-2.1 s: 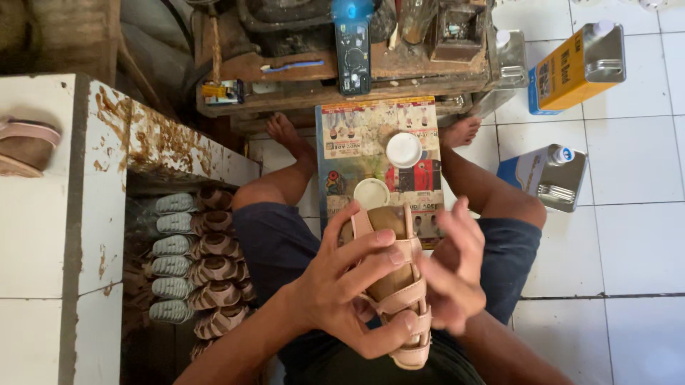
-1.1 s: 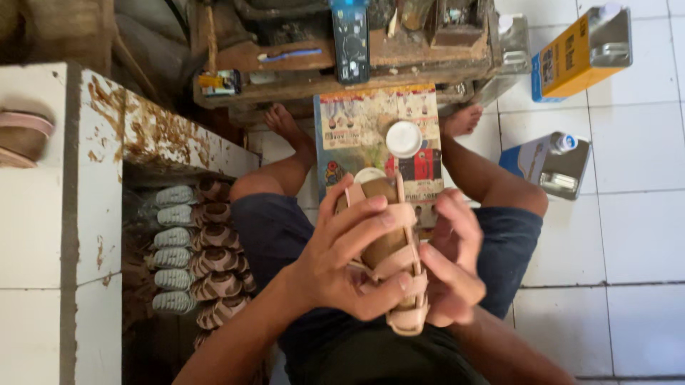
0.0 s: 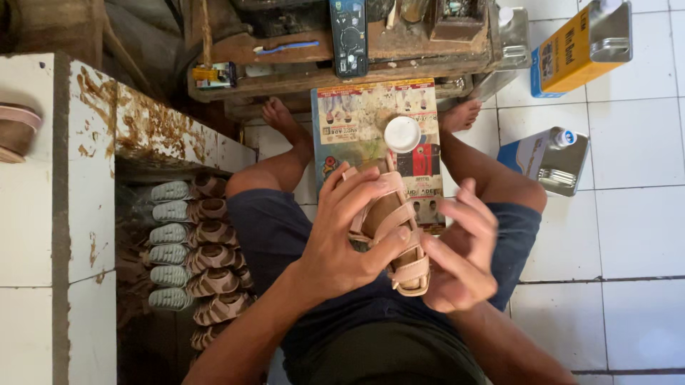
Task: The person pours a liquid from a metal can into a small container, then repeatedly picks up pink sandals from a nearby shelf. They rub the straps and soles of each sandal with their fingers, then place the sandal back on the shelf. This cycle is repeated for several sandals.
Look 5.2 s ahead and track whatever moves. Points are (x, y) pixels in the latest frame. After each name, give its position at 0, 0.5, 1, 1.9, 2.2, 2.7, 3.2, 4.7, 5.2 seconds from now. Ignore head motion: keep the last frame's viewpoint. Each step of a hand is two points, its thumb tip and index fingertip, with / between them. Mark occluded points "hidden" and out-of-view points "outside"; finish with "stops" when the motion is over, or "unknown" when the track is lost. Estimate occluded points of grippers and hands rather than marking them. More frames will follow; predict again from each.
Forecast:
pink strappy sandal: (394, 227) (400, 228) (405, 232) (328, 224) (330, 232) (379, 233) (392, 241) (399, 266) (402, 264)
left hand: (402, 238)/(408, 238) (405, 246)/(408, 214) (405, 254)/(406, 197) (347, 244)/(315, 191) (350, 255)/(314, 194) (381, 259)/(372, 193) (402, 274)/(389, 196) (406, 262)/(411, 226) (405, 245)/(411, 230)
right hand: (473, 319)/(427, 247) (478, 305)/(427, 231) (460, 297)/(430, 228) (368, 211)/(369, 172) (385, 212)/(399, 206) (471, 298)/(404, 237) (453, 285)/(418, 229) (413, 252)/(414, 216) (460, 277)/(417, 223)

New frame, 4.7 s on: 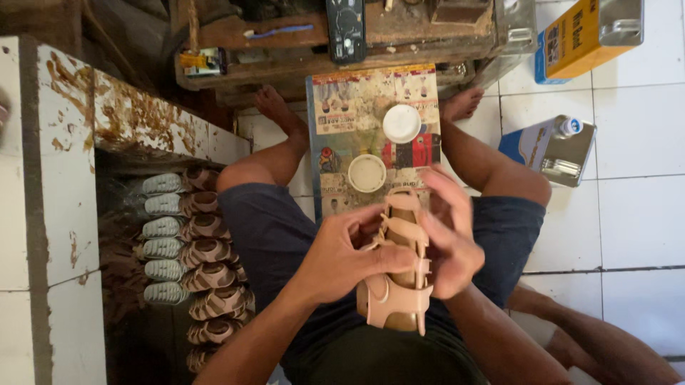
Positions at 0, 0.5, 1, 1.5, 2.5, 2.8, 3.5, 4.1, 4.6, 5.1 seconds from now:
pink strappy sandal: (398, 262) (401, 259) (344, 226) (386, 243) (400, 232) (398, 228) (398, 226) (402, 243) (399, 236) (339, 222)
left hand: (406, 259)/(411, 220) (404, 240)/(411, 224) (319, 217)/(339, 189) (387, 254)/(373, 181) (399, 225)/(390, 172) (395, 215)/(387, 172) (394, 208)/(396, 178) (393, 210)/(415, 208) (397, 222)/(393, 178) (326, 210)/(316, 174)
right hand: (412, 248)/(414, 210) (462, 274)/(417, 217) (367, 194)/(368, 167) (449, 250)/(403, 200) (458, 268)/(416, 231) (463, 306)/(416, 237) (460, 326)/(417, 258) (454, 344)/(413, 270) (458, 296)/(415, 233) (369, 200)/(372, 169)

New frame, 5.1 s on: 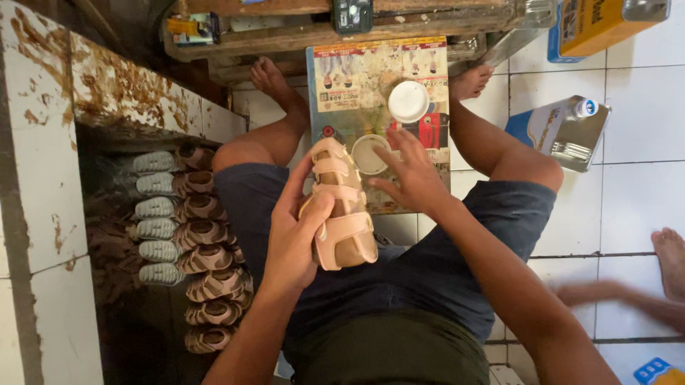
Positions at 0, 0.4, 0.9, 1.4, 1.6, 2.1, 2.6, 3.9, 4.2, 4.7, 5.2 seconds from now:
pink strappy sandal: (341, 205) (358, 206) (401, 210) (405, 209) (406, 209) (410, 227) (411, 221) (423, 245) (431, 241) (440, 245) (439, 245)
left hand: (328, 193)/(317, 154) (353, 195)/(334, 150) (406, 208)/(382, 142) (404, 190)/(395, 146) (402, 187)/(399, 151) (402, 190)/(425, 185) (401, 186)/(423, 171) (430, 267)/(424, 171) (433, 279)/(430, 184) (430, 284)/(443, 212) (425, 269)/(447, 241)
right hand: (371, 182)/(375, 150) (420, 190)/(406, 181) (472, 260)/(433, 204) (471, 333)/(435, 242) (476, 292)/(431, 216) (457, 336)/(420, 260) (460, 330)/(435, 252) (490, 290)/(455, 236) (503, 284)/(470, 219) (514, 305)/(473, 238) (503, 281)/(459, 218)

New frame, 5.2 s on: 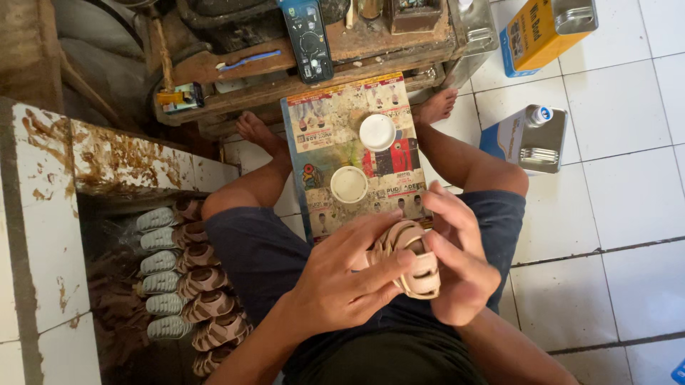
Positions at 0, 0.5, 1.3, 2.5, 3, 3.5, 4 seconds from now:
pink strappy sandal: (411, 260) (398, 268) (322, 239) (364, 223) (319, 197) outside outside
left hand: (406, 286)/(413, 255) (398, 283)/(423, 304) (284, 205)/(345, 195) (344, 187)/(378, 194) (275, 181)/(312, 152) (257, 189)/(274, 198) (277, 182)/(289, 185)
right hand: (475, 287)/(427, 232) (538, 307)/(453, 246) (359, 204)/(354, 182) (383, 312)/(374, 228) (354, 265)/(406, 175) (162, 115)/outside (78, 133)/outside

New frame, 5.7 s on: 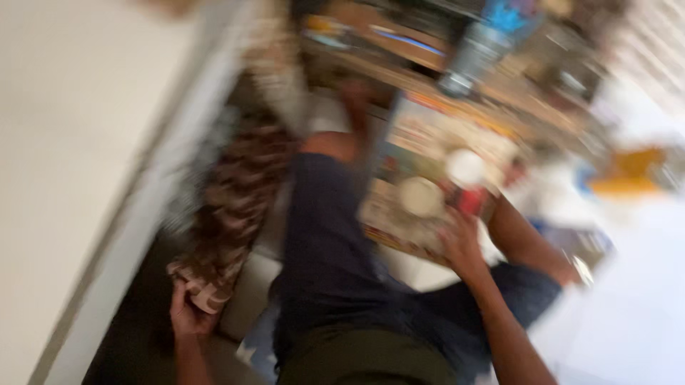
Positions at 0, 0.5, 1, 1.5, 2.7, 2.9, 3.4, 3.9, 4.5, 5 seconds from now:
pink strappy sandal: (201, 287) (331, 186) (408, 254) (425, 299) (432, 300) (435, 296) (439, 273) (440, 276) (443, 260) (446, 261)
left hand: (168, 263)/(191, 242) (304, 179)/(341, 163) (412, 281)/(400, 232) (410, 366)/(440, 360) (432, 336)/(442, 347) (431, 327)/(445, 338) (440, 295)/(450, 306) (438, 292)/(453, 300) (439, 270)/(459, 267) (438, 274)/(466, 262)
right hand: (434, 226)/(443, 201) (402, 213)/(415, 196) (448, 238)/(435, 225) (534, 341)/(493, 264) (510, 367)/(484, 280) (491, 373)/(483, 304) (490, 362)/(467, 285) (507, 374)/(476, 297) (490, 344)/(468, 276) (497, 355)/(472, 272)

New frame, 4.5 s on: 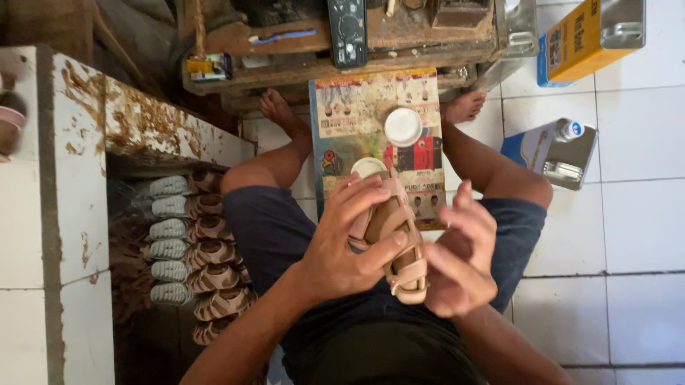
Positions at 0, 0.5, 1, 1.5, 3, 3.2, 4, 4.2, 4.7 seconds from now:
pink strappy sandal: (394, 235) (399, 234) (344, 226) (352, 234) (404, 236) (403, 234) (399, 263) (360, 234) (350, 244)
left hand: (401, 243)/(404, 239) (405, 247)/(409, 230) (364, 245)/(331, 205) (357, 258)/(338, 208) (410, 268)/(403, 194) (413, 274)/(404, 196) (404, 279)/(410, 224) (364, 240)/(370, 207) (358, 254)/(344, 188)
right hand: (464, 300)/(424, 240) (479, 305)/(426, 234) (370, 207)/(372, 172) (409, 217)/(399, 212) (458, 274)/(427, 219) (453, 283)/(421, 222) (449, 262)/(430, 224) (389, 208)/(389, 189) (400, 212)/(394, 202)

